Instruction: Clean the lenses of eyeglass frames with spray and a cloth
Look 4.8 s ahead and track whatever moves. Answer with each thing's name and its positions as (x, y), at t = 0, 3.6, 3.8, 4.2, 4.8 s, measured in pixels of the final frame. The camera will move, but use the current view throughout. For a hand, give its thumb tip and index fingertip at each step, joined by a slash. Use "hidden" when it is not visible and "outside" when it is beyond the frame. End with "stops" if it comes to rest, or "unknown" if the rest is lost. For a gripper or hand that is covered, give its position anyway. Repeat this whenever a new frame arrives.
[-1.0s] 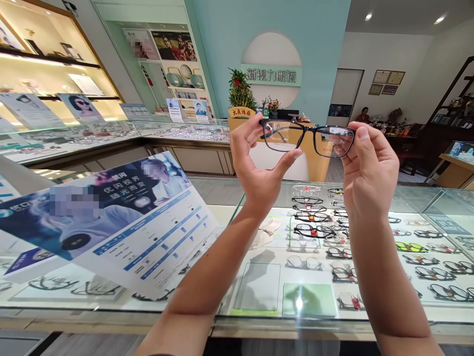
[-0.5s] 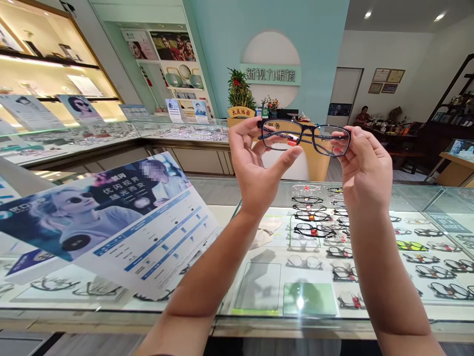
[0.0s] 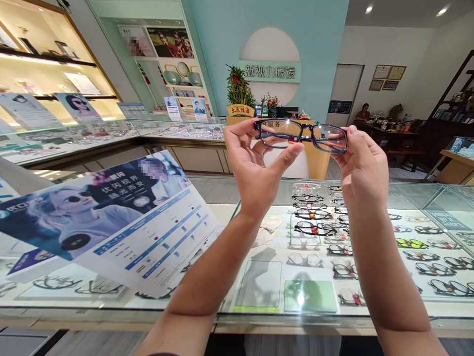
clear pink-framed eyeglasses: (307, 187) (301, 175) (299, 171) (300, 184) (282, 198)
right hand: (349, 123)/(334, 135) (308, 178)/(303, 180) (307, 176)/(300, 176) (309, 197)/(296, 190) (299, 212)/(283, 202)

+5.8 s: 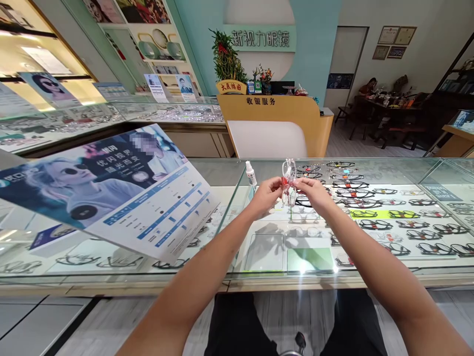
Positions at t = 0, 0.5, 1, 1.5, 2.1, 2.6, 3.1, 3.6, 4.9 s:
clear pink-framed eyeglasses: (289, 179) (297, 180) (298, 177) (299, 174) (315, 161) (316, 162) (309, 166) (294, 179) (306, 170)
small white spray bottle: (250, 174) (250, 174) (250, 174) (250, 174) (250, 174) (250, 173) (262, 176) (273, 180) (256, 170)
left hand: (294, 186)/(290, 187) (276, 172)/(273, 177) (259, 164)/(261, 168) (300, 196)/(297, 190) (285, 181)/(278, 170) (258, 173)/(254, 171) (252, 152)/(267, 179) (281, 172)/(276, 184) (263, 173)/(261, 172)
right hand: (291, 182)/(291, 186) (302, 181)/(303, 184) (301, 174)/(304, 179) (304, 170)/(305, 176) (317, 161)/(315, 164) (319, 163)/(318, 166) (306, 172)/(309, 177) (287, 187)/(293, 191) (302, 172)/(307, 178)

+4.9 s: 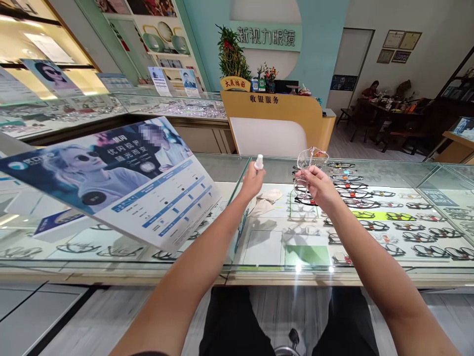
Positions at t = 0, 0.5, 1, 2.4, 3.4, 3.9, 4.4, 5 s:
beige cleaning cloth: (267, 200) (267, 200) (269, 198) (323, 171) (311, 188) (307, 195) (306, 198) (305, 188)
left hand: (265, 170)/(263, 169) (258, 175)/(254, 171) (268, 192)/(270, 189) (291, 172)/(277, 177) (300, 188)/(299, 191) (306, 195)/(300, 193) (303, 191)/(301, 196) (307, 192)/(305, 186)

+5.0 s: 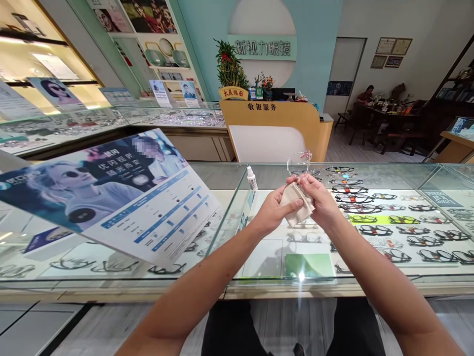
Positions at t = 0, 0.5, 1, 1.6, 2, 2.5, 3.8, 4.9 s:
clear pink-framed eyeglasses: (298, 173) (297, 176) (299, 174) (300, 172) (297, 172) (295, 177) (282, 184) (303, 177)
beige cleaning cloth: (296, 203) (292, 196) (297, 201) (297, 201) (295, 198) (273, 174) (275, 186) (260, 197)
left hand: (305, 200)/(303, 193) (291, 184)/(289, 199) (307, 199)/(299, 192) (305, 200)/(302, 196) (294, 186)/(292, 200) (260, 158)/(276, 163) (276, 175)/(277, 189) (269, 193)/(263, 193)
right hand: (301, 179)/(299, 183) (298, 182)/(295, 183) (301, 176)/(296, 182) (305, 175)/(302, 183) (300, 179)/(294, 182) (298, 180)/(297, 190) (286, 195)/(286, 201) (309, 176)/(305, 183)

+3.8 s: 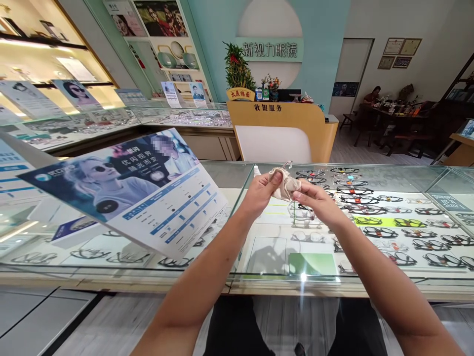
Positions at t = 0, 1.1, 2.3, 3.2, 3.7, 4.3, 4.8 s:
clear pink-framed eyeglasses: (289, 183) (309, 176) (311, 190) (312, 94) (321, 88) (314, 93) (324, 91)
beige cleaning cloth: (284, 184) (267, 195) hidden (269, 199) stops
left hand: (284, 174)/(283, 188) (275, 192)/(269, 192) (306, 202)/(298, 175) (303, 119)/(265, 61) (305, 117)/(276, 62) (311, 123)/(271, 62) (296, 112)/(277, 78)
right hand: (293, 193)/(292, 200) (316, 176)/(311, 182) (320, 185)/(319, 194) (341, 121)/(359, 79) (350, 116)/(364, 78) (349, 118)/(352, 81) (351, 107)/(370, 69)

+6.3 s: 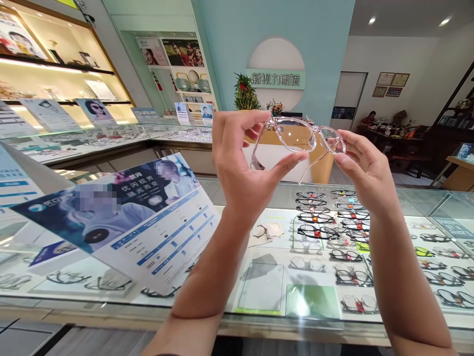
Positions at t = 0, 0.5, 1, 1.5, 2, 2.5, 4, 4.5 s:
clear pink-framed eyeglasses: (305, 137) (316, 128) (313, 134) (309, 134) (309, 137) (314, 135) (320, 141) (324, 141)
left hand: (313, 163)/(271, 117) (301, 161)/(272, 100) (293, 162)/(264, 104) (296, 161)/(259, 112) (309, 156)/(263, 112) (305, 159)/(263, 108) (306, 164)/(276, 114) (308, 169)/(278, 114)
right hand: (332, 156)/(332, 132) (334, 156)/(359, 115) (320, 165)/(358, 119) (322, 161)/(355, 116) (328, 158)/(348, 114) (347, 149)/(357, 118) (368, 136)/(362, 133) (375, 134)/(366, 131)

